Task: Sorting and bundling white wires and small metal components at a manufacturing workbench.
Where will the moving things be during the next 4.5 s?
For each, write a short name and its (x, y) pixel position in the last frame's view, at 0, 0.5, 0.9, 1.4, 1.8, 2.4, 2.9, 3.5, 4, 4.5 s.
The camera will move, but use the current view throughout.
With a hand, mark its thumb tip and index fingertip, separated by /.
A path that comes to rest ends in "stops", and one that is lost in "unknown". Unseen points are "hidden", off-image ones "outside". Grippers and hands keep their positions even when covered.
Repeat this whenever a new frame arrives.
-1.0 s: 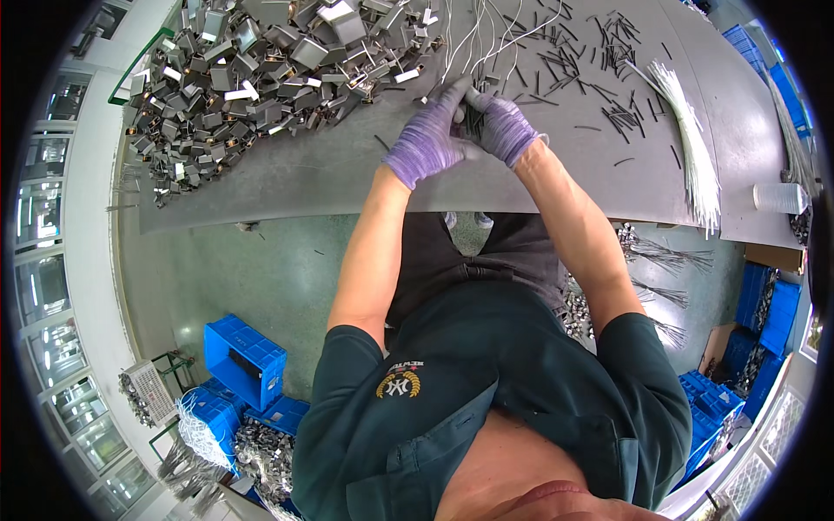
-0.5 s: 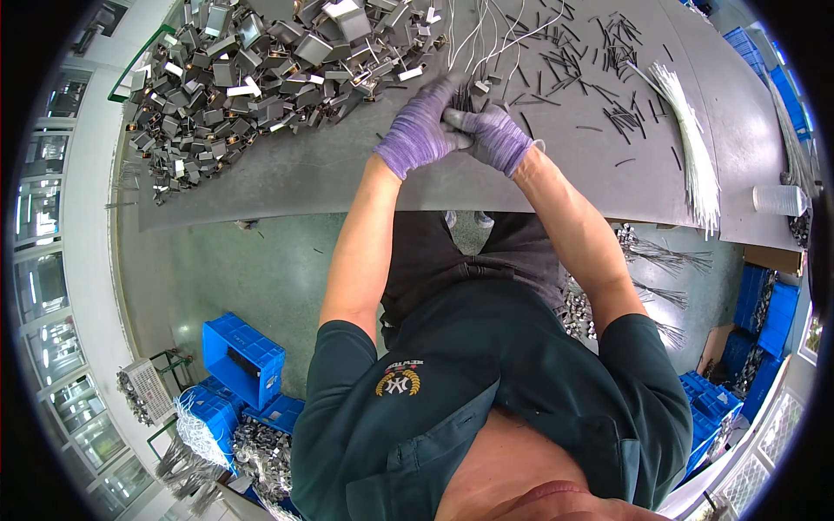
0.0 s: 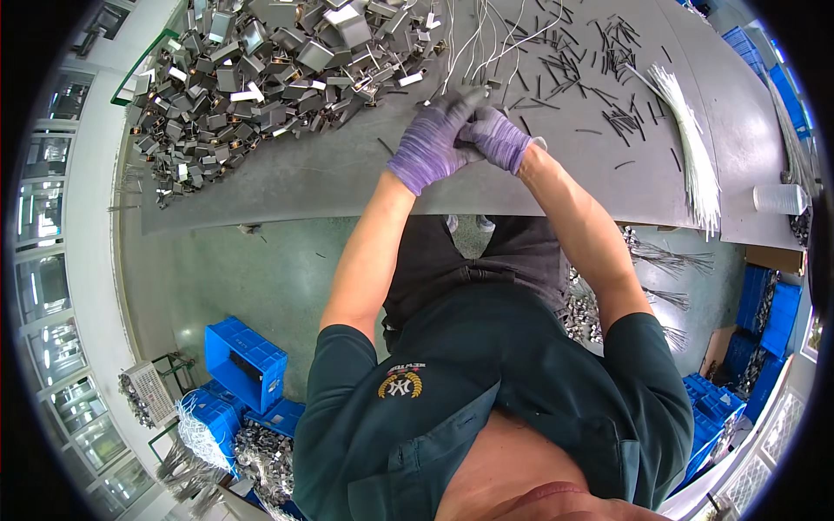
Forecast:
bundle of short black sleeves: (467, 115) (458, 116) (464, 86) (417, 95) (406, 97) (439, 77) (438, 111) (445, 108) (477, 63) (408, 97)
white wire with metal component: hidden (445, 55) (440, 52) (379, 152) (384, 206) (396, 202) (411, 158) (444, 79) (451, 59) (451, 59)
white wire with metal component: hidden hidden hidden hidden hidden hidden hidden hidden (436, 53) (345, 132)
left hand: (478, 153)/(482, 95) (467, 153)/(467, 102) (395, 66)/(408, 56) (367, 234)/(370, 242) (360, 354)/(355, 367) (335, 330)/(331, 346) (370, 240)/(372, 250) (422, 113)/(420, 96) (425, 88)/(418, 74) (356, 176)/(360, 180)
right hand: (449, 129)/(446, 126) (447, 131)/(444, 125) (456, 91)/(449, 104) (405, 100)/(398, 102) (390, 102)/(383, 105) (424, 81)/(416, 84) (426, 112)/(425, 113) (430, 118)/(434, 128) (459, 75)/(465, 82) (397, 104)/(391, 109)

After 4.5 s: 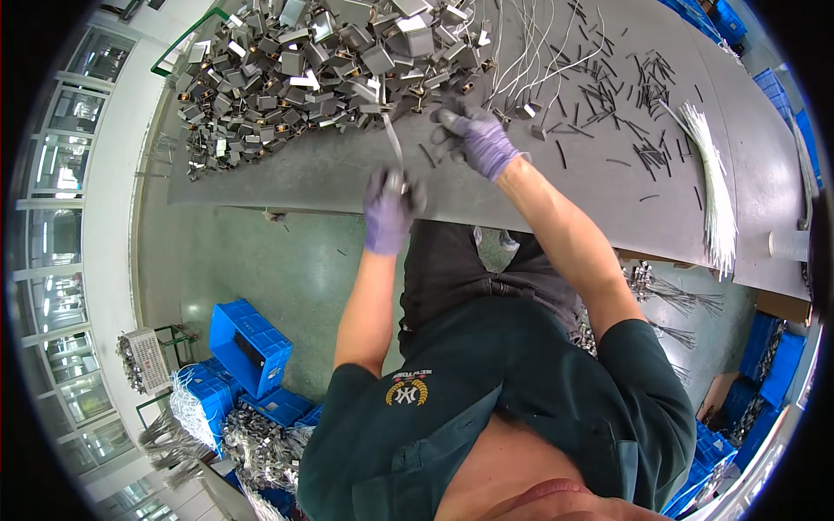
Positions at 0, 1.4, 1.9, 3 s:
bundle of short black sleeves: (455, 108) (500, 118) (597, 92) (538, 145)
white wire with metal component: (391, 133) (466, 237) (473, 204) (479, 193)
left hand: (397, 176)/(399, 180) (343, 335)/(335, 344) (338, 285)/(330, 299) (381, 258)/(370, 271)
right hand: (444, 113)/(437, 117) (488, 122)/(481, 125) (583, 87)/(574, 88) (531, 142)/(526, 145)

